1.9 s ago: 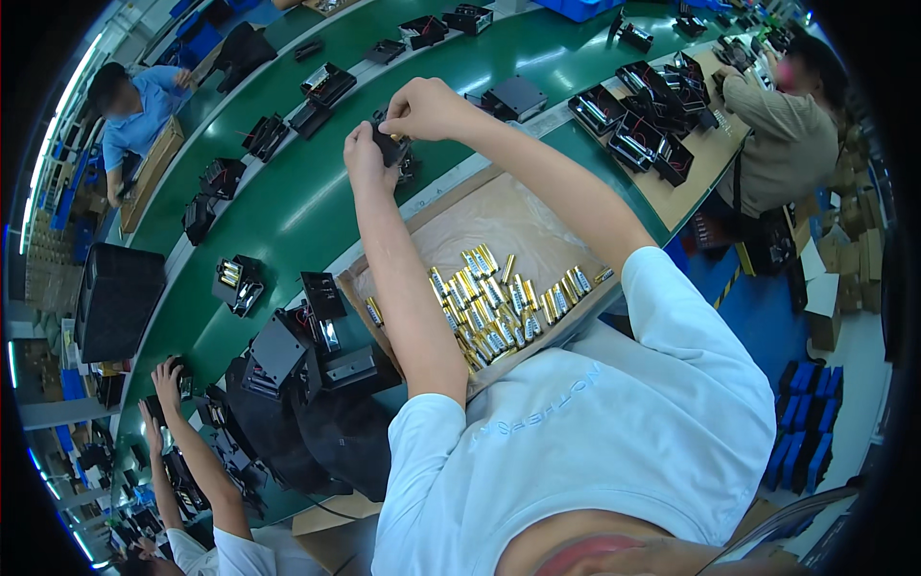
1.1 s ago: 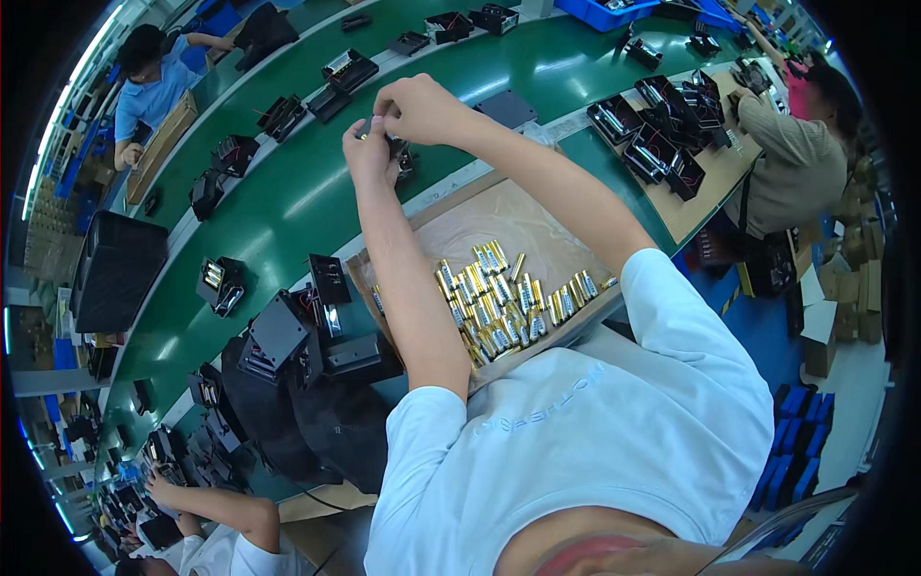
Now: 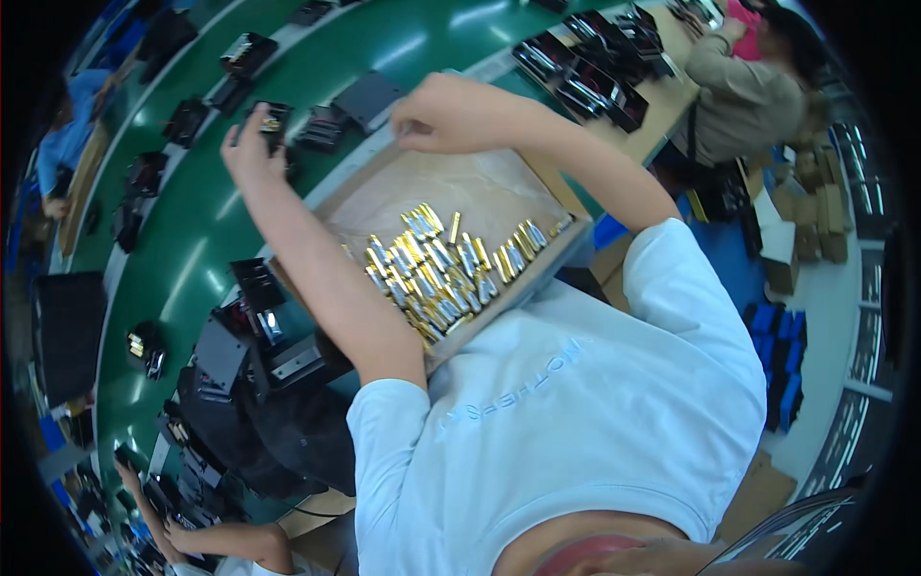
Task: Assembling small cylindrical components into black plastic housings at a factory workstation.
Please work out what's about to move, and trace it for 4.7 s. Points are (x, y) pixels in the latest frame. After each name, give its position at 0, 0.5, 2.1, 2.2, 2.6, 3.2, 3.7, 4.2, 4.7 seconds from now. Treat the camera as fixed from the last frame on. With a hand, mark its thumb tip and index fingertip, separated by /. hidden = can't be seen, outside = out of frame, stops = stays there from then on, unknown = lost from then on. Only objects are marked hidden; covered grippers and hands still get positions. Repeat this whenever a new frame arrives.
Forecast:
black plastic housing: (273, 132) (254, 150) (122, 388) stops
black plastic housing: (366, 101) (366, 101) (327, 91) (419, 54) (357, 81) (360, 87) (309, 100) (297, 110) (278, 113)
bunch of gold batteries: (269, 125) (260, 135) (125, 368) stops
bunch of gold batteries: hidden hidden (561, 220) (561, 220) (523, 230) (402, 71) (320, 81) (304, 94) (280, 101)
left hand: (260, 105)/(236, 125) (255, 129)/(225, 144) (171, 62)/(162, 75) (291, 26)/(279, 34) (352, 66)/(328, 67) (337, 62)/(335, 65) (293, 79)/(283, 85) (303, 96)/(272, 96) (297, 103)/(260, 100)
right hand: (414, 142)/(411, 135) (562, 224)/(558, 216) (271, 141)/(265, 137) (374, 75)/(375, 75) (527, 239)/(538, 219) (389, 67)/(405, 75) (326, 93)/(328, 86) (309, 83)/(304, 67) (289, 89)/(285, 84)

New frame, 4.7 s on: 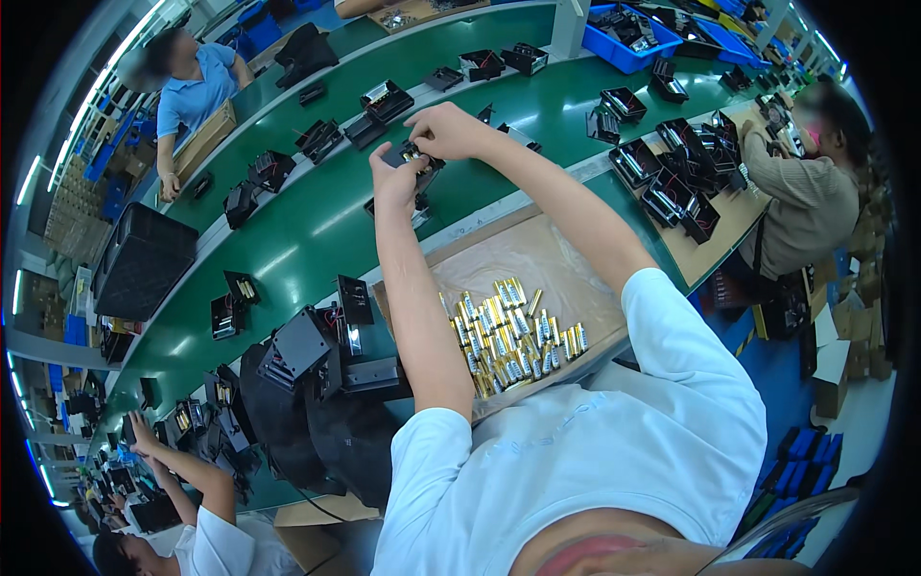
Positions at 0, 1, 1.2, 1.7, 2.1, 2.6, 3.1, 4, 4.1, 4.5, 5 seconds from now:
black plastic housing: (416, 167) (241, 313) stops
black plastic housing: (520, 141) (444, 167) (451, 170) (443, 169) (438, 168) (442, 183) (415, 185) (391, 195) (392, 207) (352, 224) (352, 224)
black plastic housing: (622, 105) (622, 105) (622, 105) (622, 105) (622, 105) (622, 105) (622, 105) (622, 105) (622, 105) (469, 167) (459, 168)
bunch of gold batteries: hidden hidden (508, 290) (509, 289) (507, 276) (431, 150) (402, 164) (375, 167) (370, 174) (345, 214) (345, 214)
left hand: (424, 160)/(391, 146) (398, 155)/(383, 135) (424, 163)/(414, 152) (424, 150)/(413, 149) (414, 144)/(405, 140) (417, 146)/(411, 142) (396, 153)/(378, 154) (379, 174)/(352, 160) (365, 186)/(339, 173) (410, 194)/(411, 160) (430, 208)/(410, 192)
right hand: (420, 146)/(416, 139) (440, 165)/(439, 158) (489, 206)/(496, 202) (524, 291)/(541, 287) (506, 290)/(521, 280) (425, 164)/(445, 168) (418, 161)/(418, 154) (405, 182)/(399, 156) (439, 193)/(425, 167) (453, 176)/(441, 158) (470, 181)/(467, 173)

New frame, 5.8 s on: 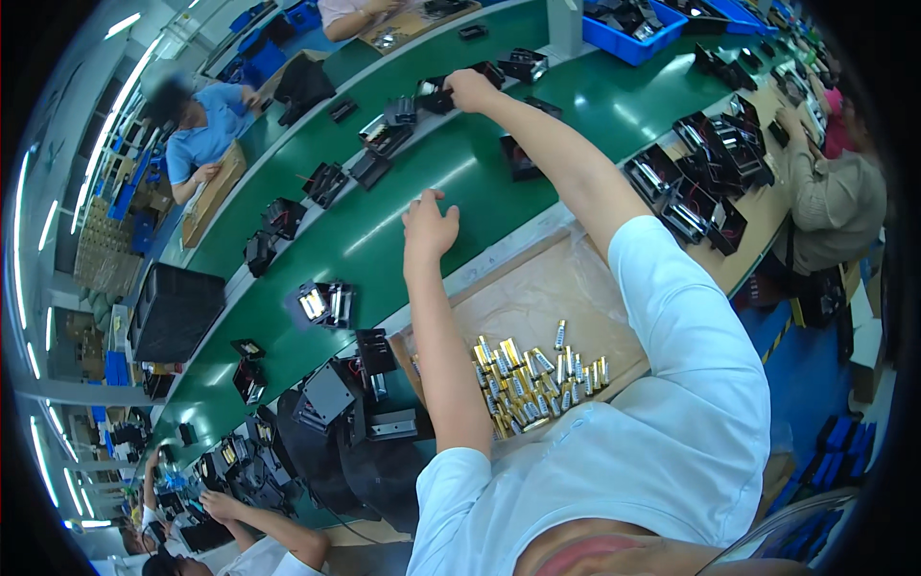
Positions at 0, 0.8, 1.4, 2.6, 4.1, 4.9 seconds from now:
black plastic housing: (524, 151) (524, 151) (517, 188) (492, 196) (341, 360) (341, 360)
black plastic housing: (376, 361) (376, 361) (376, 361) (376, 361) hidden (368, 345)
bunch of gold batteries: hidden (608, 347) (605, 362) (502, 168) (436, 288) (436, 288)
left hand: (453, 211)/(439, 199) (518, 133)/(502, 120) (499, 150)/(483, 139) (463, 131)/(452, 129) (390, 243)/(372, 256) (353, 340)/(347, 353)
right hand: (454, 99)/(450, 94) (598, 347)/(610, 340) (595, 360)/(607, 349) (492, 150)/(495, 141) (491, 244)/(492, 231) (512, 354)/(526, 339)

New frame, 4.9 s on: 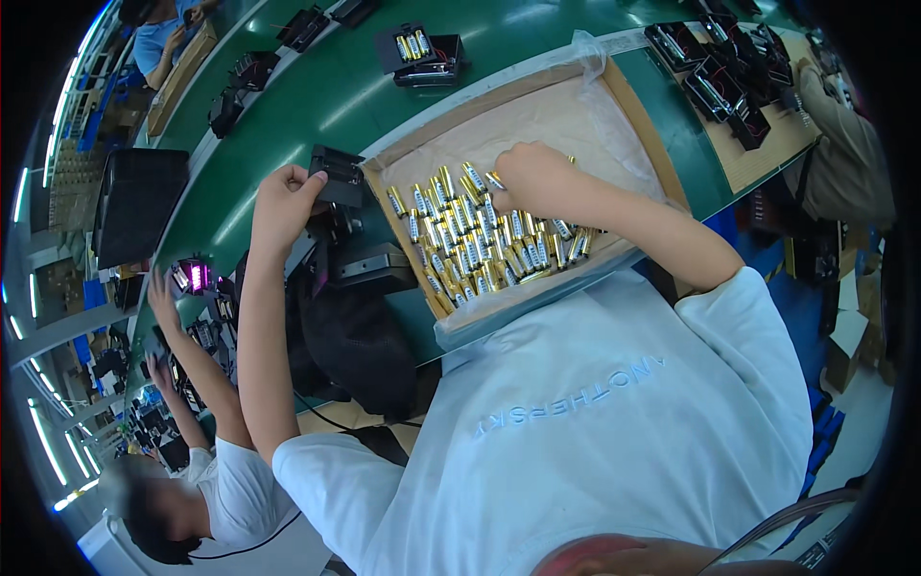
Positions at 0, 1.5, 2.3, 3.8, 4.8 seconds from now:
black plastic housing: (337, 187) (420, 6) (450, 7) (240, 193) (240, 193)
black plastic housing: hidden outside outside outside (467, 21)
bunch of gold batteries: (497, 183) outside (444, 4) hidden (266, 144)
bunch of gold batteries: hidden hidden hidden (576, 180) outside
left hand: (319, 180)/(312, 196) outside outside (451, 8)/outside (424, 0)/(420, 1)
right hand: (505, 198)/(522, 184) outside outside (579, 198)/(596, 190) outside

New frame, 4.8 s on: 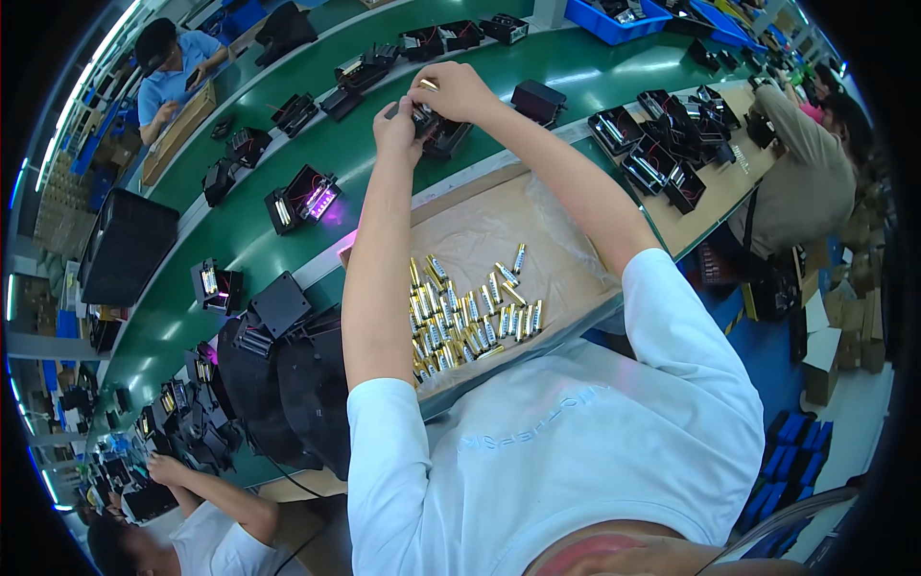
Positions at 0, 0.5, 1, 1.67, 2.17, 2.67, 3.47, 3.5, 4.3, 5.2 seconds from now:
black plastic housing: (437, 132) (399, 146) (371, 159) (353, 180) (217, 292) stops
black plastic housing: (537, 102) (537, 102) (537, 102) (537, 102) (448, 123) (504, 116) (487, 124) (488, 123) (474, 127) (440, 131)
bunch of gold batteries: (427, 86) (399, 113) (378, 120) (345, 162) hidden hidden hidden hidden hidden hidden
bunch of gold batteries: hidden hidden hidden hidden hidden (523, 256) (510, 279) (510, 279) (484, 94) (458, 111)
left hand: (403, 100)/(399, 100) (386, 111)/(387, 122) (371, 119)/(354, 120) (341, 151)/(327, 137) (430, 127)/(417, 104) (499, 92)/(496, 90) (478, 99)/(475, 96) (479, 99)/(477, 96) (457, 93)/(465, 97) (425, 109)/(421, 110)
right hand: (415, 102)/(419, 95) (406, 104)/(401, 99) (371, 98)/(365, 107) (416, 167)/(382, 140) (445, 119)/(431, 104) (517, 265)/(536, 263) (513, 289)/(533, 277) (511, 288)/(531, 276) (471, 106)/(493, 112) (450, 114)/(442, 113)

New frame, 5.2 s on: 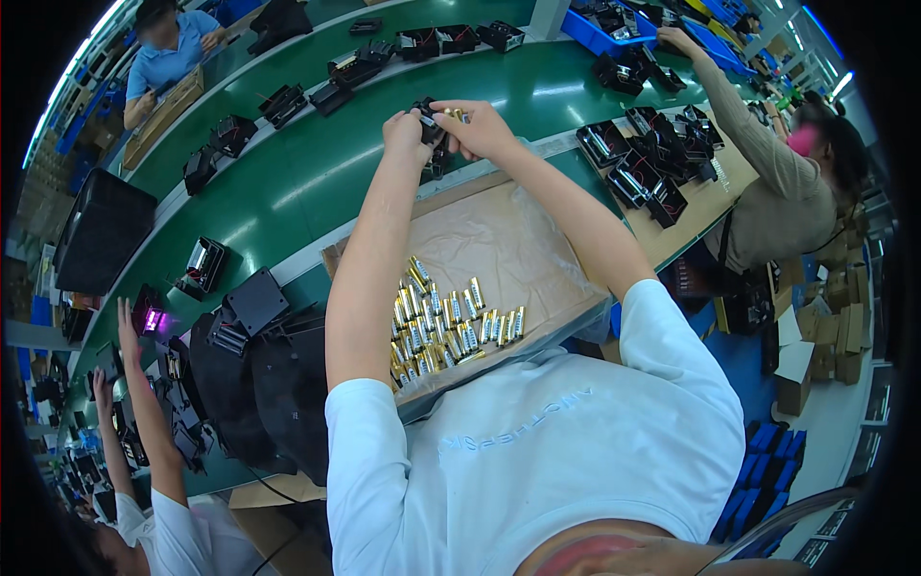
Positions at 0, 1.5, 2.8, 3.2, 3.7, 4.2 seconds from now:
black plastic housing: (432, 134) (375, 167) (305, 195) stops
black plastic housing: (338, 345) (338, 345) (302, 293) (380, 140) (371, 178) (356, 166)
bunch of gold batteries: (450, 115) (361, 157) (323, 183) (323, 183) (323, 183) hidden
bunch of gold batteries: hidden (421, 268) (413, 260) (431, 203) (414, 160) (401, 132)
left hand: (415, 111)/(411, 112) (337, 144)/(319, 131) (299, 320)/(283, 277) (390, 147)/(391, 130) (350, 161)/(341, 146) (325, 159)/(322, 146)
right hand: (443, 117)/(434, 116) (431, 274)/(440, 253) (418, 267)/(427, 271) (425, 203)/(420, 214) (408, 166)/(409, 176) (392, 134)/(393, 146)

